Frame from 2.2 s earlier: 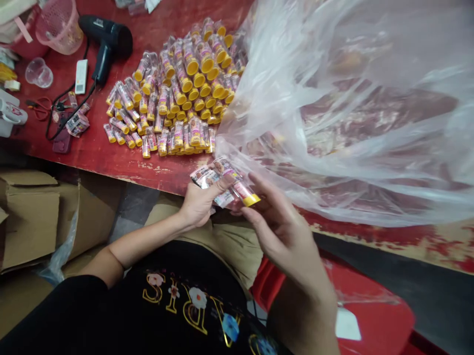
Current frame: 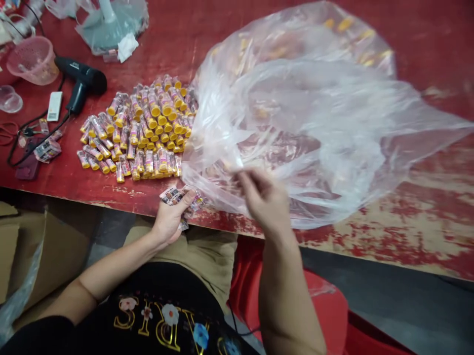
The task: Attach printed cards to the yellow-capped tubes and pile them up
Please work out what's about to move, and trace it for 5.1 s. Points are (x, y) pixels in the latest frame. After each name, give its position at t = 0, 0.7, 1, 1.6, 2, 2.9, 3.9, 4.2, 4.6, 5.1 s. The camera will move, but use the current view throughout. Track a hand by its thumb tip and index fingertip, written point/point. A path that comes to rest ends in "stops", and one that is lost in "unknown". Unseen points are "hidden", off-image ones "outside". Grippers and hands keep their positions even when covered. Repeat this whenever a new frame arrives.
stack of printed label sleeves: (176, 200) (173, 200) (179, 205) (184, 203) (174, 202) (180, 207) (138, 206) (125, 205) (128, 200) (169, 198)
large translucent plastic bag: (307, 118) (314, 122) (317, 121) (253, 158) stops
yellow-capped tube: hidden hidden (243, 153) (236, 207) (225, 221) (215, 219) (151, 191) (132, 170) hidden hidden
left hand: (203, 189)/(191, 190) (195, 192)/(184, 195) (201, 196)/(189, 199) (208, 192)/(196, 197) (197, 186)/(186, 195) (205, 201)/(198, 208) (149, 189)/(154, 197) (133, 190)/(131, 182) (137, 183)/(138, 185) (181, 179)/(182, 186)
right hand: (233, 171)/(229, 176) (252, 165)/(254, 162) (237, 157)/(239, 150) (222, 196)/(228, 188) (216, 223)/(227, 204) (221, 232)/(224, 215) (163, 195)/(158, 189) (142, 167)/(137, 163) unknown

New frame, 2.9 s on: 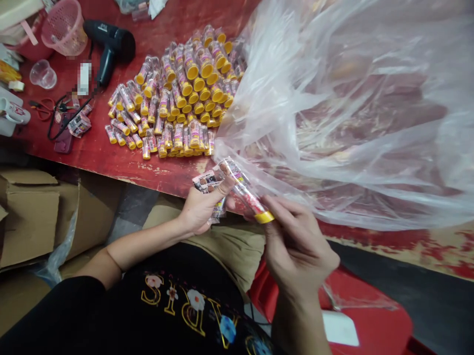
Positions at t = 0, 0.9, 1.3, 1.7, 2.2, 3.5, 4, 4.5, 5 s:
stack of printed label sleeves: (210, 185) (161, 182) (147, 182) (151, 177) (196, 176) (195, 179) (201, 184) (203, 187) (199, 186)
yellow-capped tube: (253, 201) (177, 167) (156, 145) hidden hidden hidden hidden hidden hidden
yellow-capped tube: hidden hidden hidden hidden hidden (247, 194) (267, 194) (260, 200) (252, 205)
left hand: (245, 178)/(230, 188) (176, 163)/(179, 174) (156, 167)/(154, 159) (161, 159)/(162, 162) (212, 155)/(212, 163) (218, 157)/(213, 160) (227, 169)/(220, 175) (227, 174)/(223, 176) (219, 162)/(214, 174)
right hand: (257, 217)/(267, 196) (190, 172)/(185, 164) (167, 142)/(162, 137) unknown

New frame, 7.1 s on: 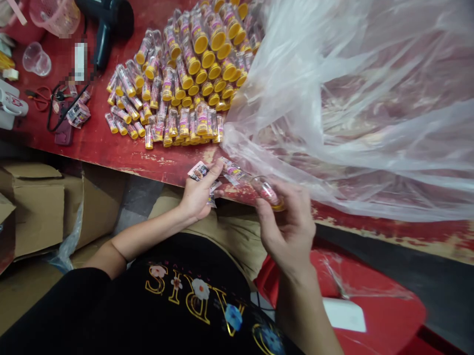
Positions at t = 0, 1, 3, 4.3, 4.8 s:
stack of printed label sleeves: (204, 177) (202, 180) (223, 164) (213, 162) (220, 167)
large translucent plastic bag: (359, 106) (359, 106) outside (465, 18) (465, 18)
yellow-capped tube: (269, 194) (230, 179) hidden hidden hidden
yellow-capped tube: hidden hidden hidden (302, 167) (279, 187)
left hand: (225, 159)/(219, 167) (245, 193)/(233, 153) (251, 138)/(238, 150) (250, 139)/(226, 154) (257, 152)/(238, 158)
right hand: (256, 201)/(260, 182) (243, 192)/(250, 177) (325, 109)/(317, 101) (280, 173)/(281, 154) (268, 194)/(288, 173)

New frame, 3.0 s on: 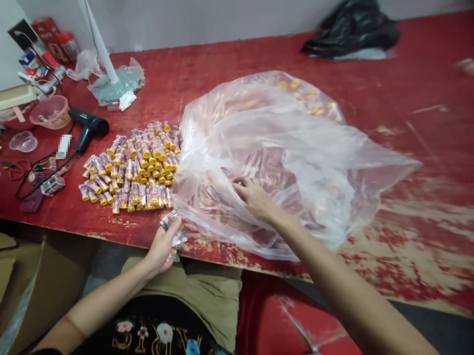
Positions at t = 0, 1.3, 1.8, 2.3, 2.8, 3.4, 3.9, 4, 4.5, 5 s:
stack of printed label sleeves: (173, 232) (165, 231) (170, 236) (172, 242) (162, 240) (139, 237) (160, 229) stops
large translucent plastic bag: (281, 163) (213, 213) stops
yellow-capped tube: hidden (218, 235) (206, 252) (196, 253) (181, 240) hidden hidden hidden hidden hidden
yellow-capped tube: hidden (258, 211) (258, 211) (258, 211) (258, 211) (258, 211) (265, 210) (267, 210) (201, 241) (205, 240)
left hand: (186, 216)/(184, 220) (182, 219)/(175, 224) (186, 229)/(183, 227) (199, 261)/(191, 244) (188, 256)/(177, 241) (150, 223)/(151, 218) (173, 219)/(171, 220) (175, 219)/(171, 220) (179, 222)/(174, 225) (175, 218)/(173, 216)
right hand: (232, 190)/(229, 184) (207, 240)/(207, 225) (205, 257)/(204, 244) (201, 265)/(203, 248) (187, 250)/(187, 242) (192, 193)/(189, 186) unknown

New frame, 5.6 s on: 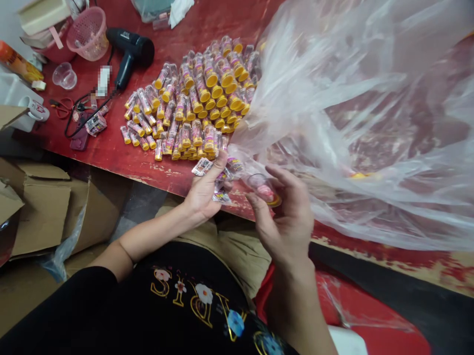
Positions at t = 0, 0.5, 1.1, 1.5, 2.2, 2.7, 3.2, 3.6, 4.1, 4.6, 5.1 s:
stack of printed label sleeves: (210, 175) (210, 176) (211, 177) (212, 176) (215, 183) (185, 179) (219, 177) (231, 179) (205, 174) (208, 174) (212, 174)
yellow-capped tube: (264, 190) (257, 195) (266, 190) (253, 196) (241, 179) (205, 125) stops
yellow-capped tube: hidden hidden hidden hidden hidden hidden (357, 161) (298, 193) (276, 178) (278, 203) (282, 206)
left hand: (237, 150)/(226, 160) (238, 153)/(228, 166) (250, 163)/(230, 169) (250, 174)/(234, 176) (254, 187)/(234, 186) (200, 165)/(199, 164) (247, 173)/(231, 181) (261, 173)/(243, 179) (242, 162)/(218, 170) (245, 159)/(223, 172) (254, 164)/(232, 173)
right hand: (248, 194)/(262, 173) (250, 200)/(263, 177) (259, 206)/(277, 182) (254, 211)/(265, 194) (246, 192)/(253, 186) (212, 137)/(210, 129) (347, 160)/(364, 158) (261, 188)/(267, 184) (257, 187)/(255, 178) (260, 207)/(272, 192) (267, 210)/(283, 194)

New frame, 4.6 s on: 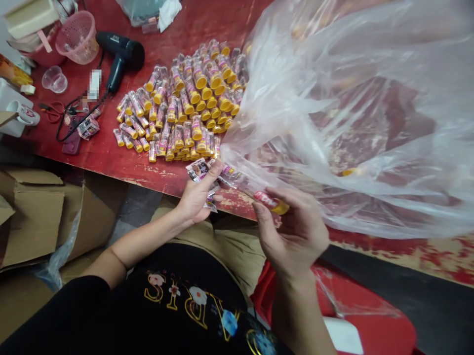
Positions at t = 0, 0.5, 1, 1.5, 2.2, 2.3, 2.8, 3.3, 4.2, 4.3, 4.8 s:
stack of printed label sleeves: (201, 175) (206, 175) (216, 179) (203, 179) (156, 160) (156, 164) (194, 181) (226, 176) (232, 180) (228, 181) (219, 182)
yellow-capped tube: (270, 201) (273, 203) (249, 190) (230, 183) (196, 130) stops
yellow-capped tube: (350, 172) (350, 172) (350, 172) (350, 172) (350, 172) (350, 172) (350, 172) (440, 141) (320, 201) (312, 202) (283, 203)
left hand: (235, 160)/(216, 172) (245, 164)/(225, 174) (257, 183)/(235, 187) (241, 182)/(219, 189) (166, 137)/(172, 143) (163, 144)/(169, 146) (213, 175)/(211, 180) (254, 174)/(234, 179) (275, 171)/(247, 184) (275, 169)/(243, 181) (260, 163)/(231, 177)
right hand: (253, 206)/(263, 190) (259, 208)/(274, 192) (253, 211)/(277, 187) (237, 197)/(239, 184) (194, 139)/(191, 132) (202, 149)/(203, 134) unknown

